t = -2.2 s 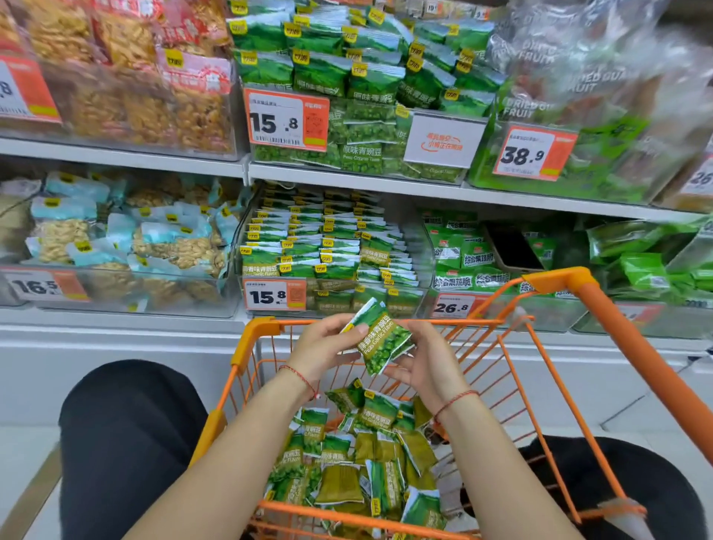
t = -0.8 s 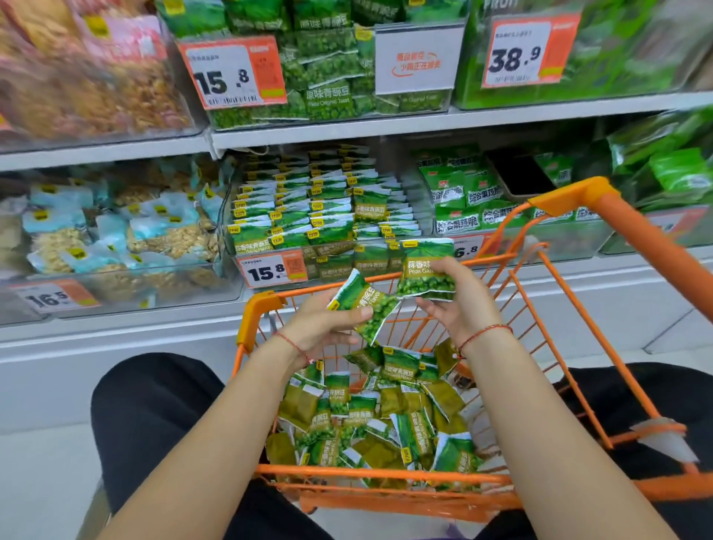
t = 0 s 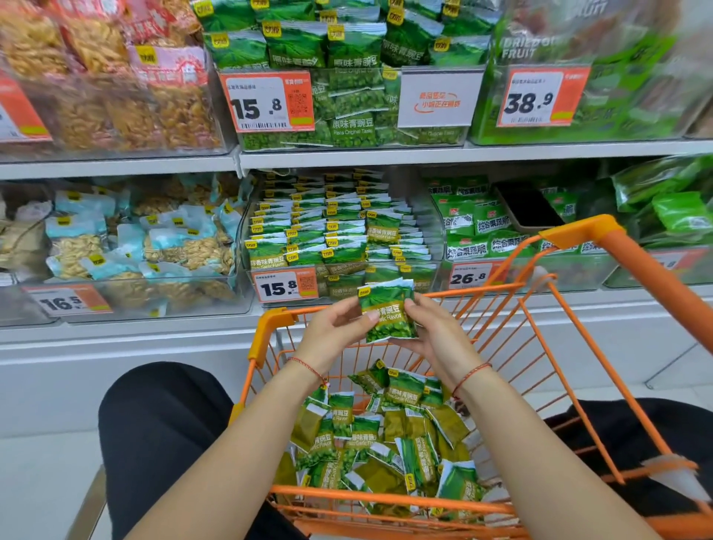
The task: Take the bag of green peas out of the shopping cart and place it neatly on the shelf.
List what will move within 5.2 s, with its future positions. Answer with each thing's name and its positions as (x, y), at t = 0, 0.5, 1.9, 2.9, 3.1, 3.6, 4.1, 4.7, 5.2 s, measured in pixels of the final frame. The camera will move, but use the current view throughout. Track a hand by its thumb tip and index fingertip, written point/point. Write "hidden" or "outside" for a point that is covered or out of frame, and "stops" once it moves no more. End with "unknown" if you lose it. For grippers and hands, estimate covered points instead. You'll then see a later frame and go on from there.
green pea snack bag: (389, 310) (388, 300) (378, 240) (384, 245) stops
green pea snack bag: (387, 311) (386, 302) (377, 241) (384, 248) stops
bunch of green pea snack bags: hidden hidden hidden (390, 382) (388, 382) (391, 385) (388, 386) (377, 391) (389, 370)
left hand: (374, 313)/(356, 295) (376, 298)/(359, 262) (311, 278)/(310, 266) (354, 343)/(362, 349) (362, 389)/(357, 382) (369, 370)/(360, 381) (395, 392)/(389, 377) (379, 397)/(372, 383) (383, 356)/(375, 333)
right hand: (400, 300)/(389, 296) (372, 298)/(395, 276) (382, 240)/(384, 211) (403, 385)/(416, 373) (396, 392)/(408, 370) (406, 382)/(409, 379) (394, 375)/(402, 376) (444, 443)/(448, 417) (418, 358)/(424, 354)

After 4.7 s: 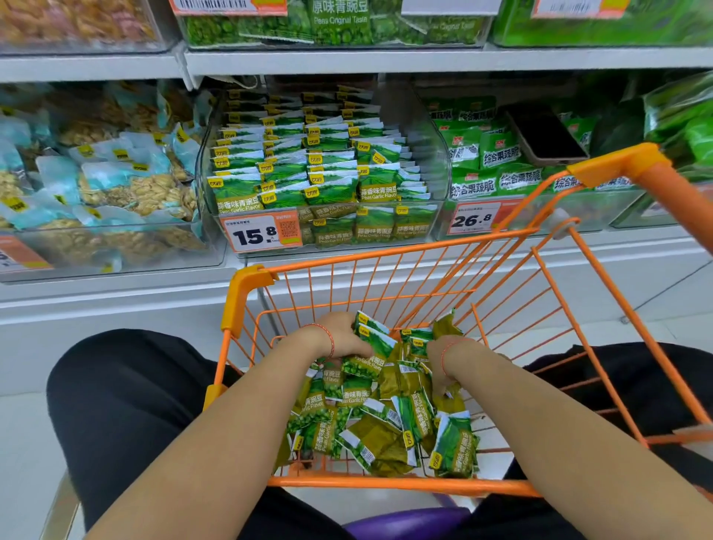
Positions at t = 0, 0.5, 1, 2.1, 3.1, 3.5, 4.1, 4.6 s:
bunch of green pea snack bags: (371, 344) (386, 324) (393, 265) (380, 260) (445, 180) (456, 165) (408, 180) (400, 197)
left hand: (374, 351)/(365, 335) (380, 311)/(369, 284) (371, 243)/(385, 248) (358, 235)/(370, 233) (367, 152)/(382, 154) (373, 177)/(393, 155) (374, 156)/(344, 167) (375, 157)/(383, 158)
right hand: (440, 392)/(442, 364) (418, 311)/(425, 307) (419, 261)/(417, 251) (408, 253)/(402, 253) (435, 175)/(436, 179) (447, 157)/(475, 154) (405, 188)/(407, 155) (404, 189)/(414, 171)

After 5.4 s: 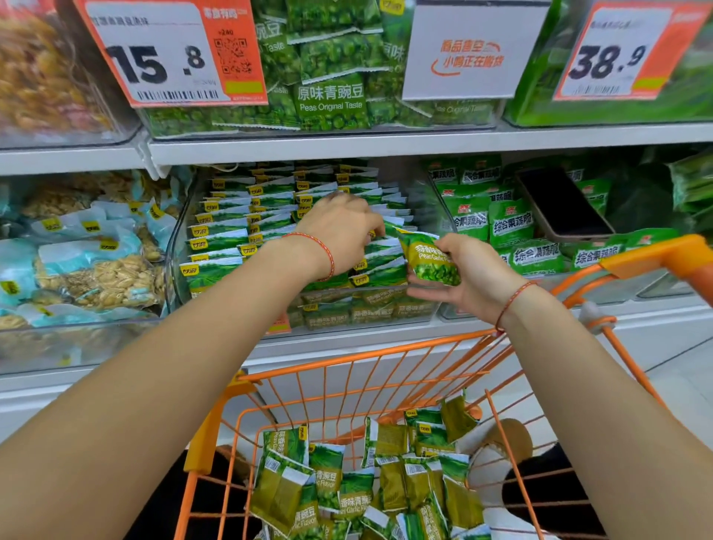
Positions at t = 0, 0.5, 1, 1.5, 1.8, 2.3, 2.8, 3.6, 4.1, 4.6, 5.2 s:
bunch of green pea snack bags: (428, 257) (435, 255) (439, 248) (421, 218) (418, 227) (438, 243) (474, 237) (454, 243) (430, 253) (403, 293) (396, 295)
left hand: (374, 232)/(381, 226) (356, 212)/(365, 213) (380, 226)/(370, 231) (377, 226)/(369, 216) (372, 236)/(366, 243) (380, 241)/(380, 226) (377, 245)/(384, 242) (395, 272)/(369, 252) (384, 269)/(370, 243) (372, 245)/(356, 251) (348, 233)/(348, 230)
right hand: (429, 245)/(421, 250) (434, 245)/(414, 252) (440, 244)/(414, 252) (422, 219)/(421, 222) (421, 223)/(415, 220) (440, 235)/(420, 240) (484, 225)/(473, 234) (455, 224)/(463, 228) (426, 247)/(426, 241) (389, 284)/(391, 276) (393, 280)/(403, 262)

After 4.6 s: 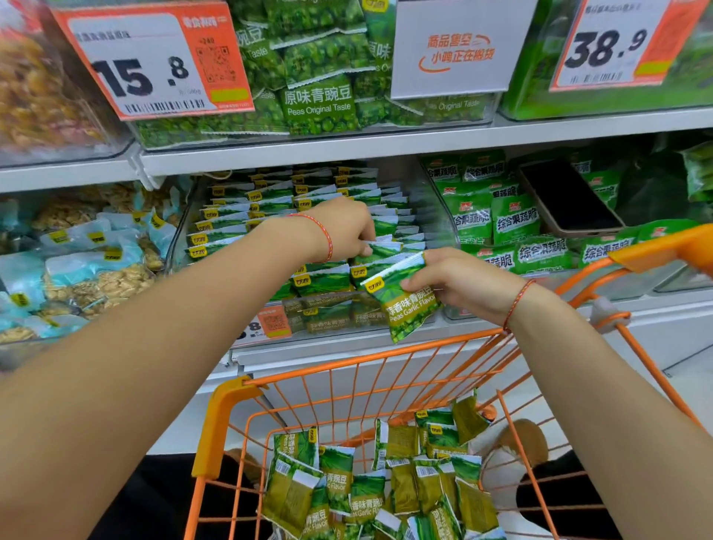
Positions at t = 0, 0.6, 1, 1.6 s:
bunch of green pea snack bags: (402, 295) (396, 297) (395, 289) (470, 222)
left hand: (371, 247)/(355, 253) (346, 235)/(345, 232) (354, 218)/(369, 222) (366, 221)/(362, 229)
right hand: (386, 286)/(391, 278) (392, 282)/(403, 263) (386, 276)/(398, 253) (471, 210)/(482, 194)

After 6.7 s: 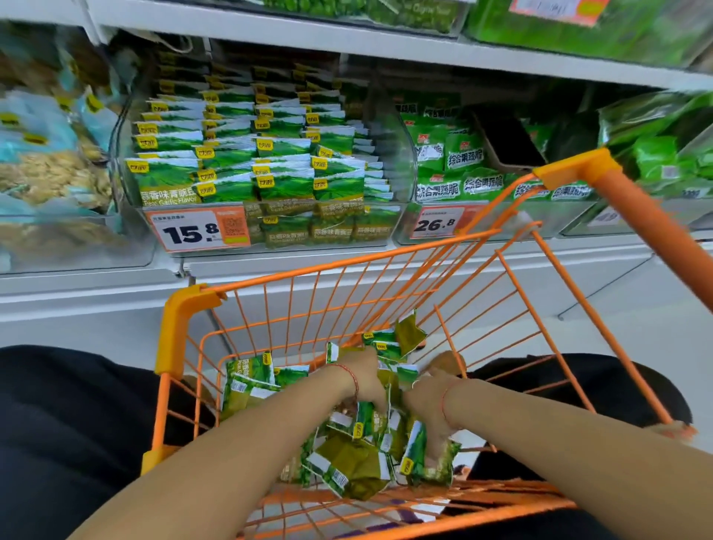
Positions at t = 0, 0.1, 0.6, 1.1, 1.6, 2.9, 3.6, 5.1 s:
bunch of green pea snack bags: (388, 429) (384, 416) (348, 355) (356, 312) (356, 261) (358, 284) (342, 308) (331, 281)
left hand: (387, 410)/(377, 361) (367, 406)/(365, 359) (346, 329)/(329, 323) (331, 290)/(312, 260) (277, 282)/(297, 244) (338, 315)/(342, 267) (346, 309)/(340, 292) (336, 297)/(313, 291)
right hand: (424, 448)/(420, 411) (428, 467)/(419, 411) (363, 397)/(357, 344) (379, 326)/(384, 277) (410, 286)/(389, 254) (389, 307)/(379, 236) (384, 323)/(345, 278) (393, 295)/(402, 270)

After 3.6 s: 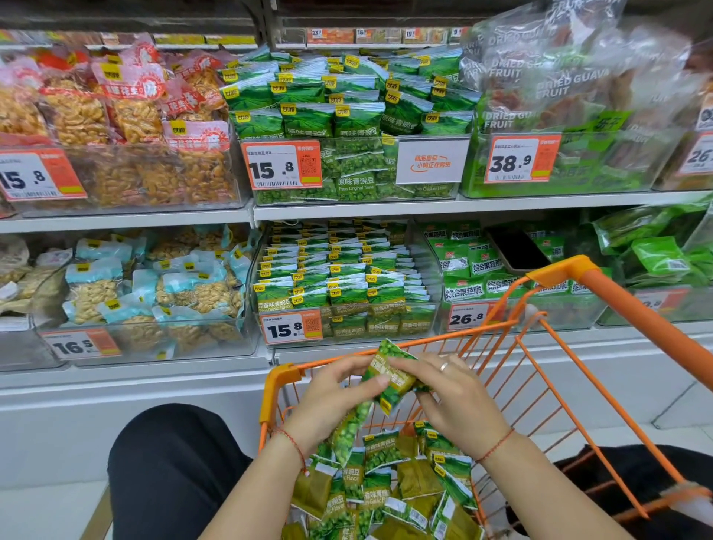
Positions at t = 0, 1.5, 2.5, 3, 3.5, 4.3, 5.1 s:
bunch of green pea snack bags: (387, 376) (379, 359) (379, 362) (378, 365) (377, 372) (392, 368) (404, 360)
left hand: (388, 374)/(385, 365) (381, 365)/(367, 368) (375, 359)/(343, 319) (387, 354)/(360, 336) (395, 367)/(371, 328) (385, 360)/(383, 326) (401, 361)/(394, 347)
right hand: (421, 392)/(387, 353) (427, 370)/(434, 351) (406, 384)/(396, 376) (411, 375)/(401, 354) (399, 372)/(393, 352) (398, 372)/(405, 330) (405, 365)/(409, 343)

